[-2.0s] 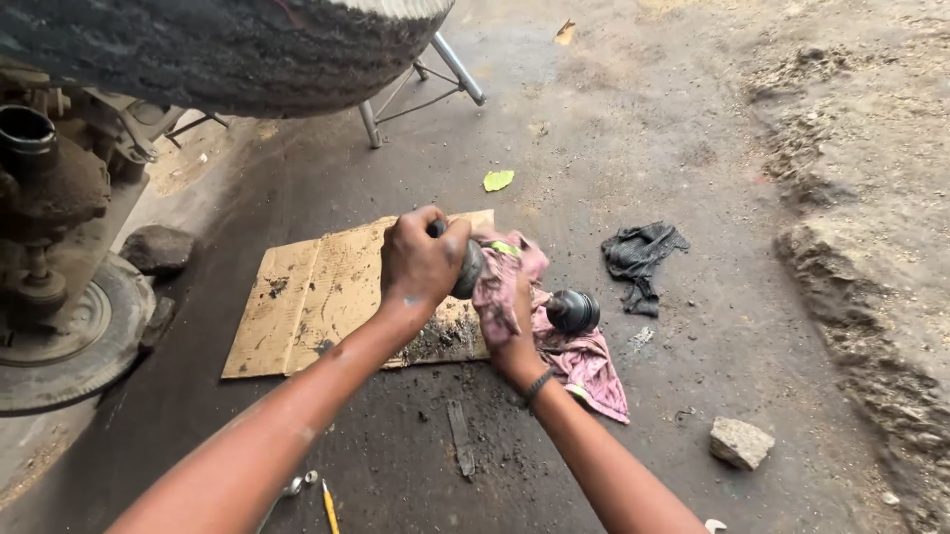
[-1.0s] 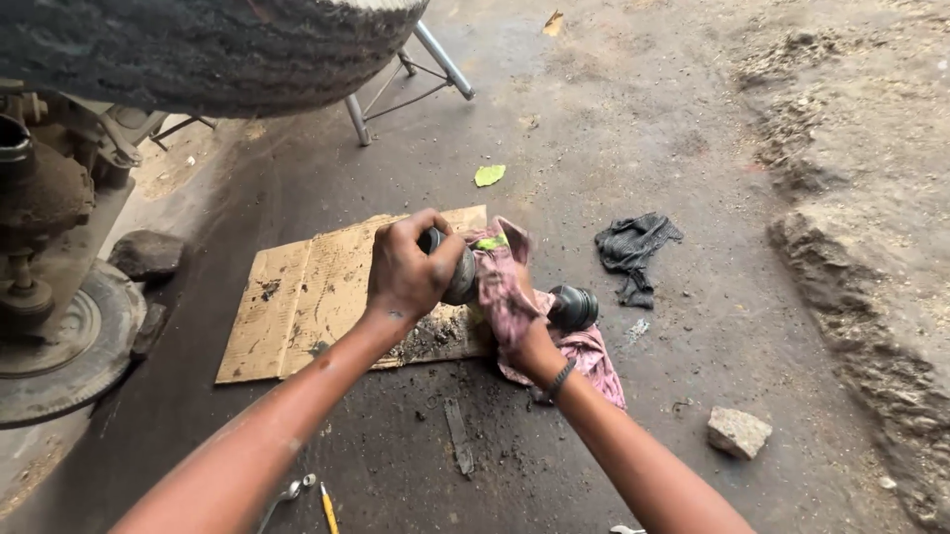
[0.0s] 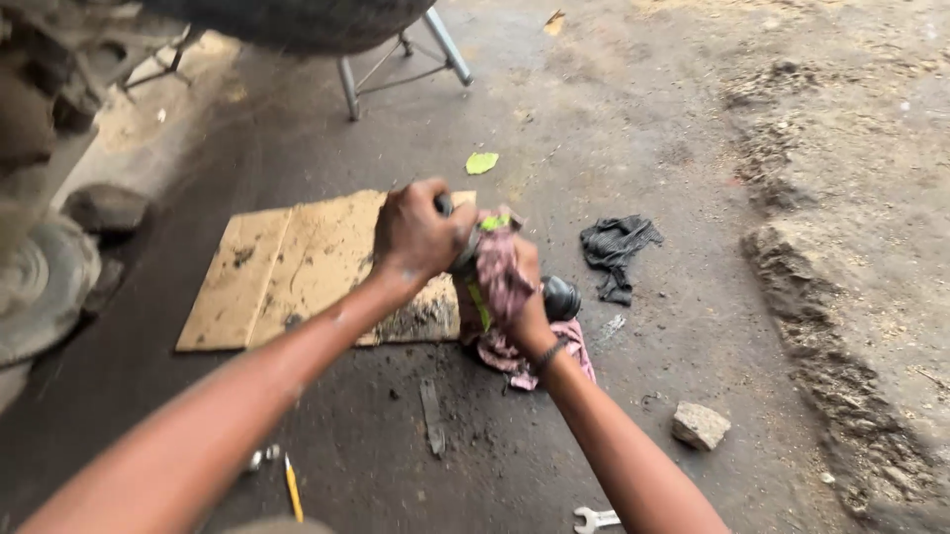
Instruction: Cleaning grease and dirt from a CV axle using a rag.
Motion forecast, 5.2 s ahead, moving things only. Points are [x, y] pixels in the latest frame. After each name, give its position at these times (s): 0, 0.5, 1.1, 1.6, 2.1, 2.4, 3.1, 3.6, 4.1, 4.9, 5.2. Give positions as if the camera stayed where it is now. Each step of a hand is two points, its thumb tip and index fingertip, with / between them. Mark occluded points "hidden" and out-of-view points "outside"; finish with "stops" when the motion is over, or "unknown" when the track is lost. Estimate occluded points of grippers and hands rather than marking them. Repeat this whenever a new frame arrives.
CV axle with black rubber boots: [469, 254] [508, 273] [471, 261] [506, 278] [459, 247] [449, 273] [486, 286] [454, 301] [479, 295] [476, 288] [481, 282]
greasy pink rag with green stripe: [499, 271] [522, 258] [501, 292] [527, 258] [500, 272] [475, 291] [537, 245] [492, 314] [505, 279] [492, 278] [492, 297]
left hand: [458, 209]/[446, 227] [512, 271]/[510, 230] [460, 212]/[453, 230] [509, 278]/[503, 245] [449, 244]/[435, 218] [455, 234]/[423, 227] [481, 288]/[477, 251] [447, 254]/[430, 272] [477, 263]/[459, 262] [474, 242]/[451, 256] [474, 246]/[460, 251]
right hand: [480, 261]/[484, 260] [503, 234]/[499, 254] [492, 290]/[493, 273] [493, 258]/[492, 264] [472, 272]/[468, 250] [456, 269]/[461, 242] [533, 223]/[512, 233] [462, 311]/[457, 301] [485, 243]/[475, 250] [492, 267]/[479, 254] [493, 256]/[480, 278]

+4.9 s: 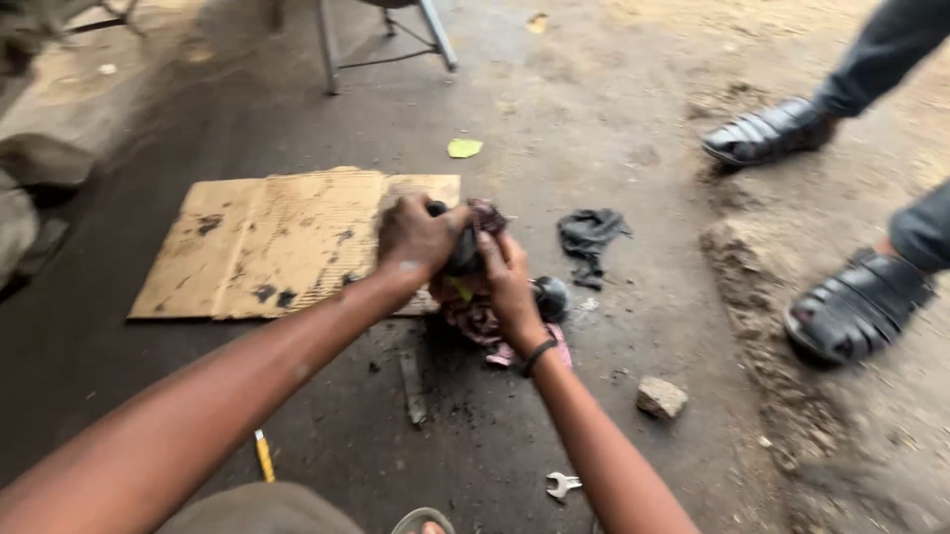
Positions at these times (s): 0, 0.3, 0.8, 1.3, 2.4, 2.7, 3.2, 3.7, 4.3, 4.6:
CV axle with black rubber boots: [466, 254] [472, 247] [497, 276] [497, 255] [521, 266] [482, 246] [476, 255] [494, 258] [454, 255] [449, 245]
greasy pink rag with green stripe: [481, 245] [478, 264] [524, 285] [596, 221] [536, 258] [536, 251] [512, 255] [520, 245] [497, 276] [493, 265]
left hand: [467, 210]/[443, 223] [467, 214]/[453, 218] [507, 270]/[501, 245] [481, 228]/[471, 211] [528, 298]/[530, 243] [485, 215]/[454, 211] [473, 228]/[458, 216] [484, 281]/[493, 243] [476, 230]/[426, 236] [468, 221]/[428, 219]
right hand: [483, 234]/[469, 223] [482, 225]/[468, 247] [480, 231]/[478, 246] [632, 191]/[603, 168] [503, 235]/[509, 242] [532, 260]/[521, 246] [507, 262]/[499, 246] [495, 239]/[501, 236] [476, 267]/[472, 242] [474, 282]/[467, 254]

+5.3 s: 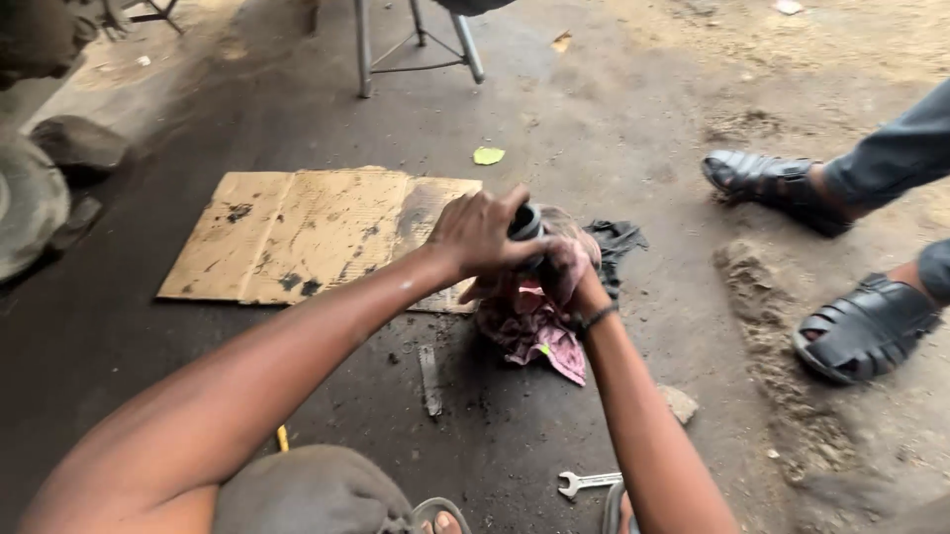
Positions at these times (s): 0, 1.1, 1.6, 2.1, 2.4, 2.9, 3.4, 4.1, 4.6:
CV axle with black rubber boots: [528, 239] [513, 230] [491, 229] [484, 230] [484, 237] [492, 245] [480, 235] [490, 232] [497, 233]
greasy pink rag with green stripe: [558, 255] [519, 246] [516, 258] [505, 263] [510, 250] [541, 243] [511, 253] [523, 254] [508, 238]
left hand: [553, 245]/[519, 221] [527, 229]/[509, 207] [491, 204]/[478, 205] [482, 195]/[463, 211] [479, 202]/[466, 211] [482, 207]/[468, 209] [480, 197]/[465, 210] [484, 193]/[469, 209] [491, 197]/[477, 204]
right hand: [548, 236]/[528, 241] [509, 246]/[502, 239] [476, 249]/[484, 229] [488, 295]/[490, 286] [504, 243]/[500, 249] [532, 230]/[536, 237] [500, 251]/[497, 231] [510, 260]/[500, 249] [492, 209]/[493, 212]

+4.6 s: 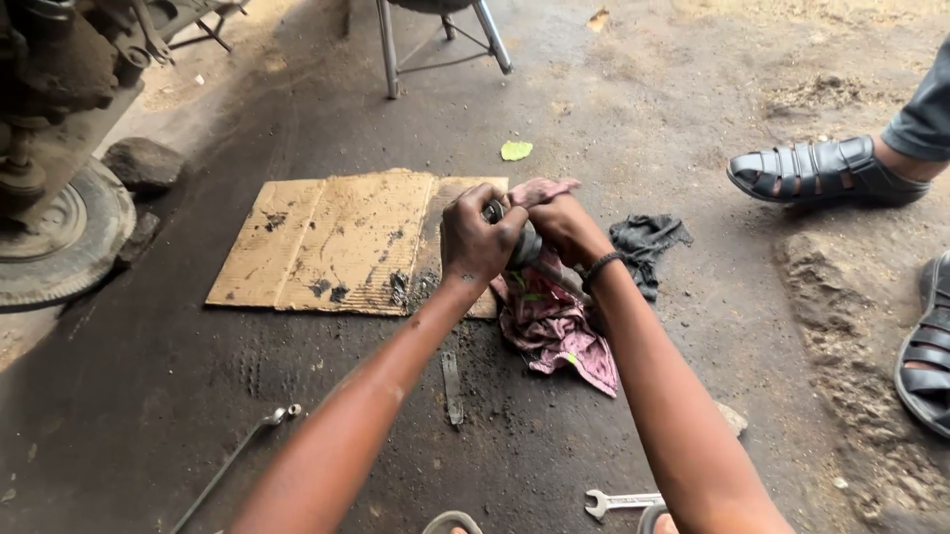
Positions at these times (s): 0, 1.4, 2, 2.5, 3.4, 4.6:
CV axle with black rubber boots: [524, 246] [518, 236] [525, 233] [554, 267] [550, 244] [543, 266]
greasy pink rag with green stripe: [543, 245] [535, 266] [535, 265] [533, 300] [554, 274] [640, 198]
left hand: [515, 209]/[502, 215] [509, 196]/[501, 210] [518, 198]/[505, 201] [542, 253]/[531, 242] [548, 199]/[534, 214] [529, 212]/[514, 229]
right hand: [525, 214]/[527, 216] [533, 239]/[527, 229] [543, 225]/[541, 226] [530, 233]/[516, 231] [581, 224]/[582, 236] [677, 180]/[645, 163]

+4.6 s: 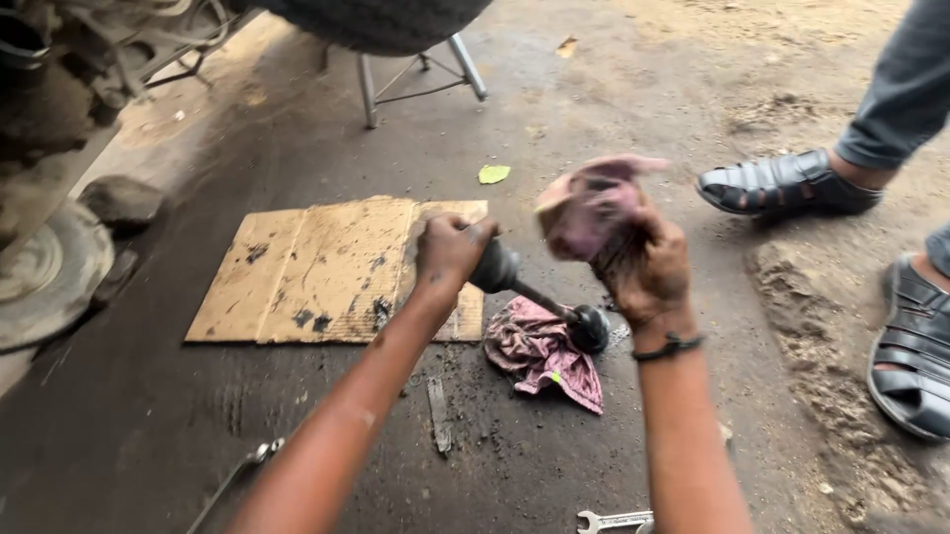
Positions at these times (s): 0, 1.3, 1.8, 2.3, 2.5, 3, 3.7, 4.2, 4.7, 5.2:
CV axle with black rubber boots: [512, 279] [527, 276] [508, 268] [509, 260] [518, 268] [531, 269] [553, 274] [520, 265] [503, 258] [506, 266]
greasy pink rag with green stripe: [594, 208] [553, 299] [533, 278] [521, 292] [542, 304] [560, 258] [562, 317] [558, 293] [527, 281] [552, 288]
left hand: [494, 227]/[482, 245] [522, 280]/[518, 252] [520, 234]/[500, 233] [524, 244]/[506, 226] [525, 259]/[510, 235] [526, 253]/[518, 238] [558, 271]/[542, 261] [534, 255]/[519, 218] [507, 213]/[498, 227] [496, 218]/[489, 233]
right hand: [626, 189]/[595, 175] [507, 249]/[494, 240] [520, 262]/[515, 241] [523, 232]/[524, 236] [507, 220]/[504, 222] [558, 219]/[537, 214] [547, 252]/[527, 241] [540, 274]/[533, 237] [528, 264]/[532, 243] [563, 280]/[557, 241]

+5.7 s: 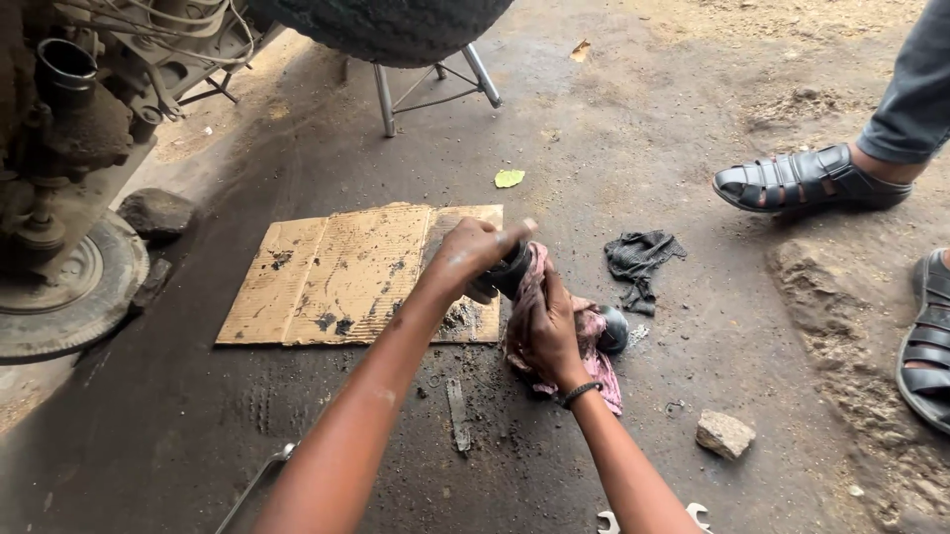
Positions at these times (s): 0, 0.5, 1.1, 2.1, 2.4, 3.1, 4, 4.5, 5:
greasy pink rag with green stripe: [530, 301] [534, 303] [616, 261] [555, 306] [568, 273] [543, 291] [542, 280] [542, 306] [574, 276]
left hand: [529, 225]/[506, 254] [525, 250]/[508, 246] [516, 238]/[503, 257] [534, 250]/[521, 238] [536, 244]/[521, 246] [522, 225]/[504, 236] [506, 219]/[503, 235] [509, 223]/[505, 239] [517, 221]/[509, 235]
right hand: [534, 286]/[536, 256] [537, 248]/[531, 239] [552, 247]/[550, 248] [510, 237]/[508, 245] [587, 211]/[555, 211] [517, 303]/[523, 287] [523, 270]/[528, 257] [506, 244]/[507, 256] [581, 239]/[575, 216]

